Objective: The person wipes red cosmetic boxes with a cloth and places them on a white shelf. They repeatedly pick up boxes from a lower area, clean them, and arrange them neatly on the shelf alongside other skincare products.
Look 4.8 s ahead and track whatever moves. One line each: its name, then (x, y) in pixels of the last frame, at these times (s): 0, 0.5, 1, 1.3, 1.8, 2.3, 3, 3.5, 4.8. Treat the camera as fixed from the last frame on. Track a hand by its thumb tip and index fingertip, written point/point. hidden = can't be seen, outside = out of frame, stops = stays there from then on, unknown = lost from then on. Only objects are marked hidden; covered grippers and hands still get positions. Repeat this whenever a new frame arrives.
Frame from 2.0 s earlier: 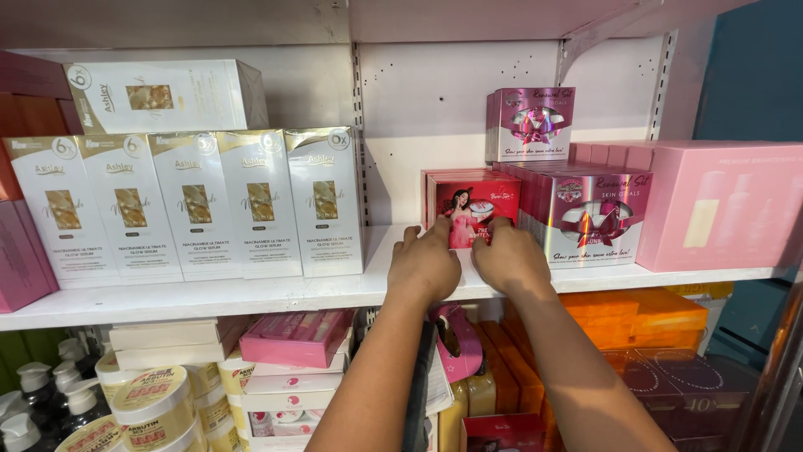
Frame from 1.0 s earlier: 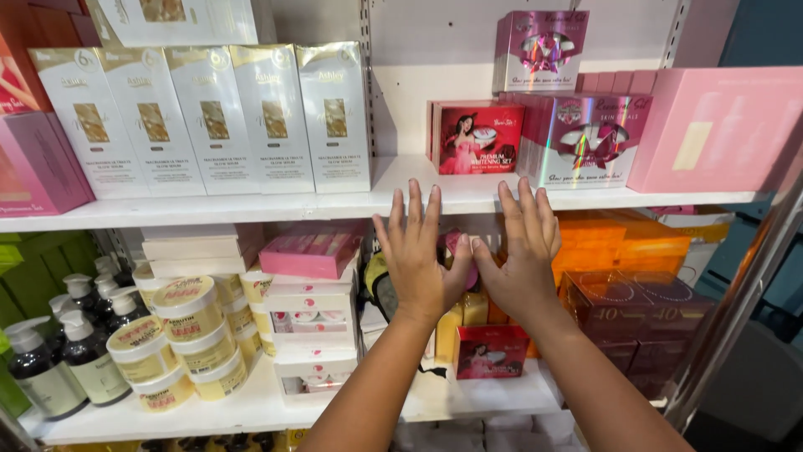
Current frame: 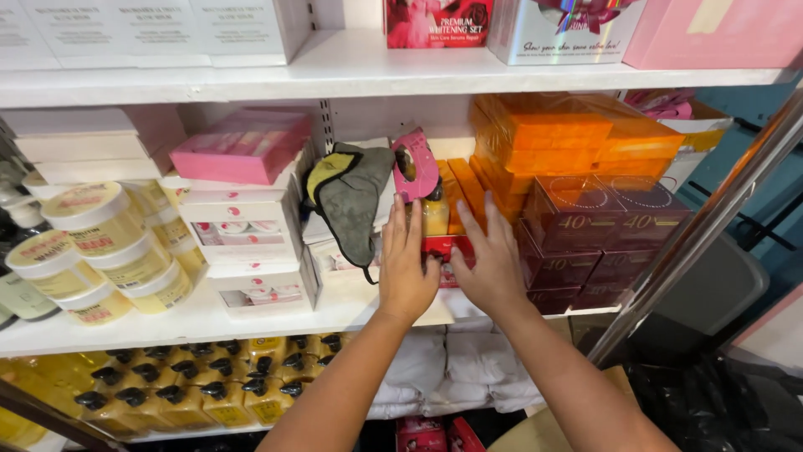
red cosmetic box: (445, 257) (445, 257) (445, 257) (448, 262) (462, 254) (404, 220) (321, 162) (274, 171) hidden
gray and yellow cloth: (349, 195) (349, 195) (349, 195) (349, 195) (349, 195) (349, 195) (349, 195) (323, 208) (272, 174)
left hand: (430, 257)/(415, 199) (437, 284)/(437, 229) (437, 286)/(433, 240) (438, 304)/(441, 243) (444, 262)/(421, 214) (378, 196)/(373, 191) (281, 142)/(284, 143) (238, 165)/(240, 163) (393, 190)/(386, 159)
right hand: (455, 252)/(462, 201) (458, 269)/(468, 223) (450, 278)/(460, 231) (461, 272)/(461, 237) (472, 256)/(473, 222) (417, 213)/(420, 171) (374, 148)/(385, 132) (331, 206)/(349, 129) (389, 219)/(386, 157)

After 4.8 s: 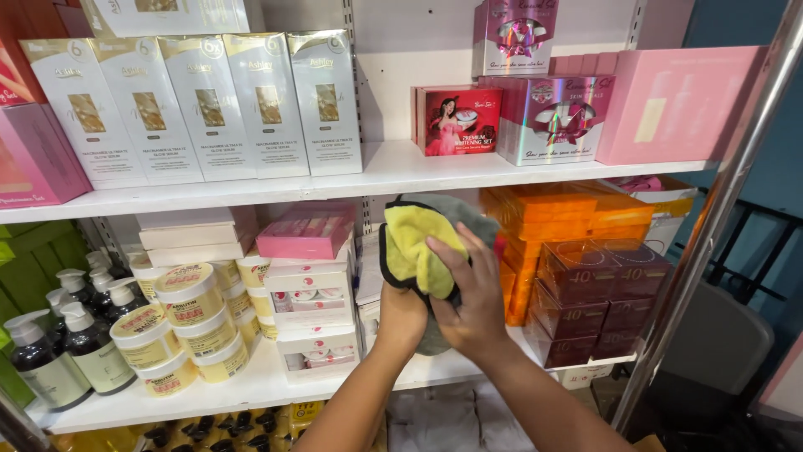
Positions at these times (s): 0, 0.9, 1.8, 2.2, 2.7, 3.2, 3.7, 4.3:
red cosmetic box: hidden (485, 237) (437, 280) (400, 265) (419, 274) (430, 280) (474, 262) (390, 247)
gray and yellow cloth: (430, 257) (493, 317) (475, 273) (439, 282) (469, 279) (457, 291) (534, 275) (468, 281)
left hand: (428, 264)/(421, 241) (444, 254)/(445, 263) (391, 245)/(431, 257) (376, 246)/(424, 254) (367, 252)/(412, 246) (403, 257)/(451, 249) (435, 266)/(434, 251) (360, 264)/(367, 264)
right hand: (431, 286)/(431, 241) (501, 271)/(488, 258) (474, 263)/(475, 245) (425, 331)/(441, 276) (453, 327)/(474, 274) (428, 321)/(475, 255) (522, 279)/(534, 250) (472, 260)/(478, 245)

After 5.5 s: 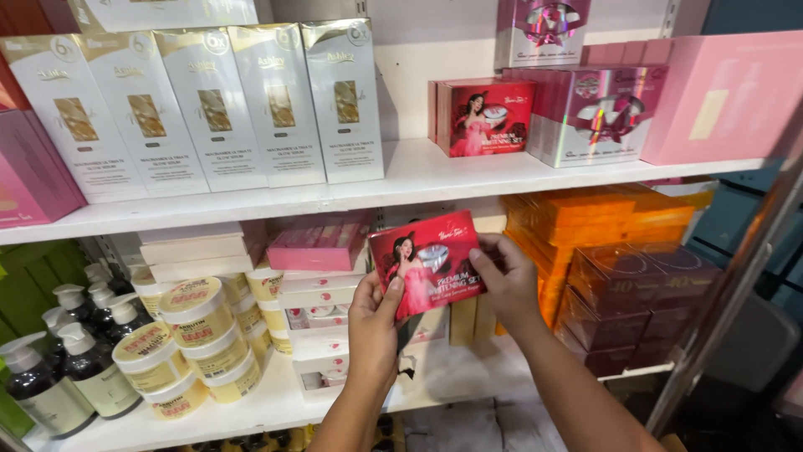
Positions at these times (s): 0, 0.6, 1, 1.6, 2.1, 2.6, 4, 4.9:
red cosmetic box: (428, 262) (515, 157) (495, 123) (488, 113) (488, 110) (486, 108) (484, 107) (495, 104)
left hand: (396, 281)/(398, 273) (475, 178)/(456, 157) (460, 136)/(444, 131) (460, 125)/(437, 121) (453, 137)/(435, 111) (447, 140)/(439, 107) (451, 145)/(449, 149) (429, 174)/(408, 117)
right hand: (474, 251)/(470, 242) (568, 158)/(571, 137) (539, 131)/(555, 103) (509, 155)/(510, 139) (501, 141)/(518, 118) (497, 141)/(512, 121) (483, 143)/(505, 128) (445, 187)/(455, 133)

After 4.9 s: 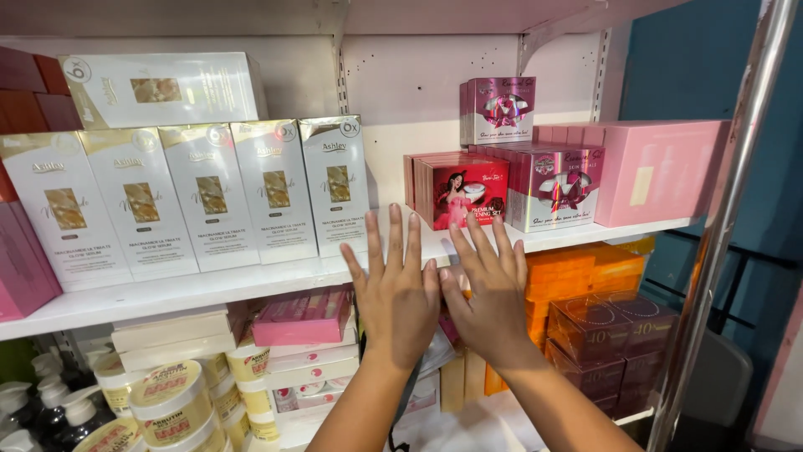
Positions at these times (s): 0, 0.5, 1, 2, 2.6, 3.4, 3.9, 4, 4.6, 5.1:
left hand: (431, 262)/(411, 214) (435, 326)/(407, 263) (650, 435)/(614, 345) outside outside outside outside outside outside outside
right hand: (445, 272)/(451, 226) (465, 340)/(479, 273) (635, 441)/(642, 350) outside outside outside outside outside outside outside

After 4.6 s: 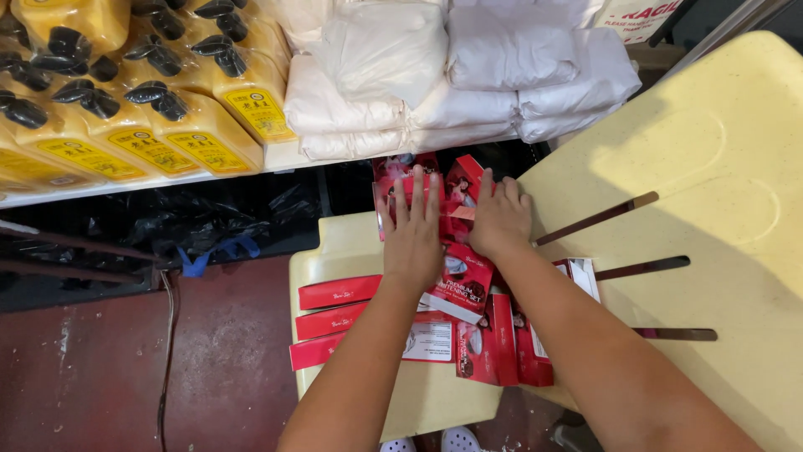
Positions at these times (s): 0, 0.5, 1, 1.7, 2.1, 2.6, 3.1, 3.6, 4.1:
red cosmetic box: (445, 230) (420, 229) (406, 227) (426, 242) (468, 271) (524, 258) (552, 214) (416, 127) (263, 45)
red cosmetic box: (464, 178) (457, 191) (451, 192) (440, 132) (480, 110) (590, 9) outside hidden hidden
red cosmetic box: (460, 215) (463, 221) (461, 224) (454, 191) (504, 204) (604, 167) (657, 161) outside outside
left hand: (433, 235)/(431, 175) (403, 231)/(385, 202) (391, 245)/(383, 220) (397, 249)/(400, 217) (430, 272)/(452, 205) (527, 194)/(516, 61) (593, 120)/(500, 103) outside/(378, 36) outside
right hand: (465, 241)/(492, 170) (459, 245)/(491, 176) (459, 233)/(486, 203) (448, 213)/(489, 133) (471, 217)/(516, 137) (581, 114)/(584, 82) (633, 58)/(609, 55) unknown

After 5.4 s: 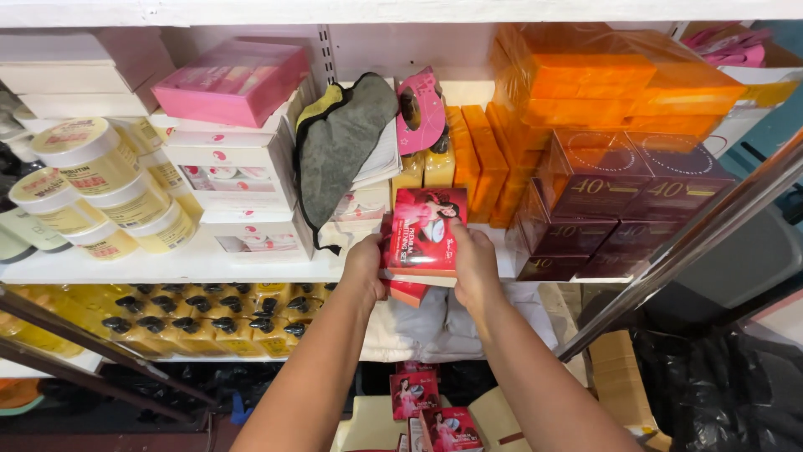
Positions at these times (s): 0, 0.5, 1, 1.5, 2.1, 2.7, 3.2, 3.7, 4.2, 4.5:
red cosmetic box: (405, 289) (396, 289) (383, 294) (378, 294) (373, 303) (379, 303) stops
red cosmetic box: (427, 234) (428, 233) (435, 223) (413, 222) (411, 236) (415, 240) (430, 232) (420, 220) (415, 231) (415, 236)
red cosmetic box: (386, 239) (386, 238) (396, 264) (440, 261) (440, 261) (440, 261) hidden hidden hidden hidden
left hand: (381, 235)/(395, 242) (379, 241)/(387, 254) (400, 218)/(407, 229) (392, 222)/(352, 230) (369, 221)/(357, 244) (347, 222)/(362, 253) (389, 207)/(387, 207) (406, 223)/(370, 190) (398, 236)/(367, 205) (399, 242)/(362, 214)
right hand: (458, 220)/(449, 226) (457, 217)/(442, 223) (444, 229)/(437, 231) (446, 223)/(483, 215) (443, 227)/(444, 223) (456, 228)/(457, 227) (456, 228)/(473, 226) (440, 224)/(477, 228) (453, 237)/(462, 232) (448, 240)/(452, 234)

